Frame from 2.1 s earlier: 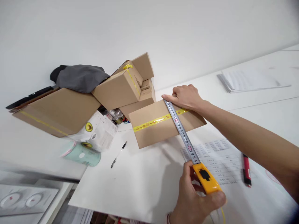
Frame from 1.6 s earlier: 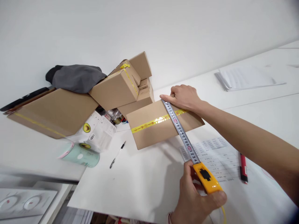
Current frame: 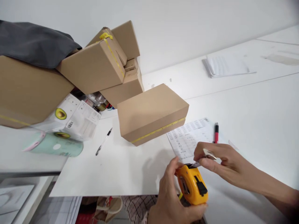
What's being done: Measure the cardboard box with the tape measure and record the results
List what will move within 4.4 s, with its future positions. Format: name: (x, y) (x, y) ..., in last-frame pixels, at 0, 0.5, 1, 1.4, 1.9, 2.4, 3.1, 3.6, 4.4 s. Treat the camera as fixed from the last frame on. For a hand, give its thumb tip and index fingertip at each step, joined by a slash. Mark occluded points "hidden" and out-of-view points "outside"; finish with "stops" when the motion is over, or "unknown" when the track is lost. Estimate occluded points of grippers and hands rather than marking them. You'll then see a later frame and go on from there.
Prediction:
yellow tape measure: (192, 184) (132, 123) (134, 110) stops
red and black pen: (216, 133) (217, 144) (216, 135) (224, 126) (199, 124) (200, 123) (198, 125) (198, 124) (199, 123)
left hand: (201, 209)/(175, 159) (144, 130)/(122, 111) (163, 134)/(167, 128) (199, 163)/(194, 143) (198, 159)/(192, 142) stops
right hand: (198, 159)/(200, 166) (203, 131)/(210, 131) (221, 128)/(216, 129) (203, 126)/(212, 134) (185, 127)/(189, 129) (187, 129)/(194, 134) (186, 129)/(192, 135) (186, 129)/(193, 135) (187, 127)/(194, 133)

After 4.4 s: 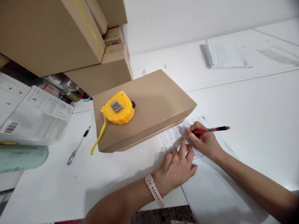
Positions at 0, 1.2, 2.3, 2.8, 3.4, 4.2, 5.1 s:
yellow tape measure: (119, 108) (119, 108) (119, 108) (121, 108) (133, 131) (81, 120) (82, 118)
red and black pen: (208, 130) (209, 129) (197, 135) stops
left hand: (195, 165)/(188, 145) (195, 164)/(188, 146) (196, 159)/(199, 153) (132, 116)/(113, 94) unknown
right hand: (185, 129)/(191, 135) (185, 129)/(194, 135) (215, 123)/(200, 113) (207, 120)/(200, 117) (199, 107)/(159, 119) (166, 81)/(170, 87) (166, 82)/(175, 92)

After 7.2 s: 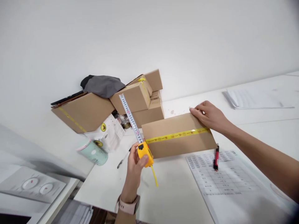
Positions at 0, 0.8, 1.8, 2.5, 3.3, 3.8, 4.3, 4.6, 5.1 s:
cardboard box with yellow tape: (178, 135) (175, 131) (176, 130) (176, 142) (175, 140) stops
yellow tape measure: (145, 154) (207, 183) (222, 186) outside outside (182, 176) (167, 133) stops
red and black pen: (216, 157) (216, 157) (216, 157) (216, 157) (216, 157) (216, 156) (222, 152) (234, 145) (245, 158)
left hand: (146, 151)/(143, 142) (222, 197)/(204, 172) (245, 204)/(219, 175) outside/(208, 213) outside/(204, 216) (192, 188)/(179, 165) (171, 139)/(167, 129) (225, 188)/(225, 176) (235, 199)/(224, 176)
right hand: (190, 108)/(192, 115) (172, 100)/(180, 112) (168, 105)/(179, 111) (183, 123)/(191, 125) (242, 185)/(230, 179) (214, 154)/(218, 149) (224, 156)/(219, 151) (235, 147)/(231, 142) (227, 149)/(224, 152)

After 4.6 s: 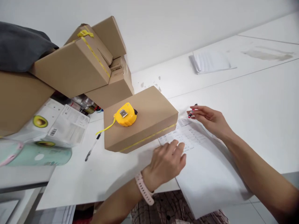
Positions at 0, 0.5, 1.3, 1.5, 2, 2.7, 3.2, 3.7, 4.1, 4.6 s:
red and black pen: (192, 111) (200, 122) (197, 122) (196, 123) (195, 123) (196, 123) (197, 122) stops
left hand: (183, 153)/(183, 143) (190, 154)/(184, 139) (183, 147)/(182, 137) stops
right hand: (193, 114)/(190, 110) (187, 117)/(185, 120) (178, 125)/(185, 129) stops

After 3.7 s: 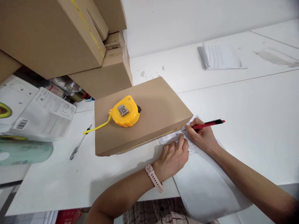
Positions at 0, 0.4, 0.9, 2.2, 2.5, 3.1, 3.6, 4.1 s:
cardboard box with yellow tape: (142, 116) (142, 116) (142, 116) (142, 116) (142, 116) (144, 122) (142, 120) (139, 123)
yellow tape measure: (126, 112) (126, 112) (126, 112) (144, 130) (106, 155) (56, 138) (78, 119) (68, 125)
red and black pen: (206, 124) (206, 125) (206, 124) (195, 127) stops
left hand: (186, 149)/(185, 140) (185, 149)/(185, 140) (185, 149)/(184, 140) (145, 151)/(133, 117) unknown
right hand: (184, 126)/(191, 130) (185, 126)/(192, 131) (184, 126)/(191, 131) (226, 119)/(191, 114) (201, 125)/(176, 132) (169, 90)/(174, 93) (162, 90)/(164, 96) unknown

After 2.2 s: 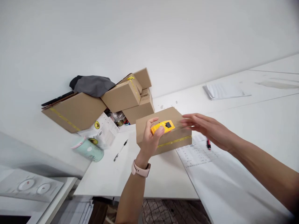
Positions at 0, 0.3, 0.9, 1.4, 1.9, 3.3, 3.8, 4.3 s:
cardboard box with yellow tape: (164, 132) (164, 132) (164, 133) (163, 131) (161, 129) (161, 129) (162, 124) (160, 122)
yellow tape measure: (163, 128) (148, 132) (121, 136) (130, 130) (128, 130) (138, 166) (134, 141) (177, 166)
left hand: (162, 126)/(158, 120) (149, 134)/(145, 126) (116, 131)/(118, 134) (124, 124)/(127, 127) (125, 126)/(127, 126) (140, 164)/(133, 153) (134, 138)/(132, 132) (180, 169)/(176, 152)
right hand: (192, 117)/(183, 119) (177, 116)/(172, 121) (177, 113)/(181, 115) (174, 113)/(176, 117) unknown

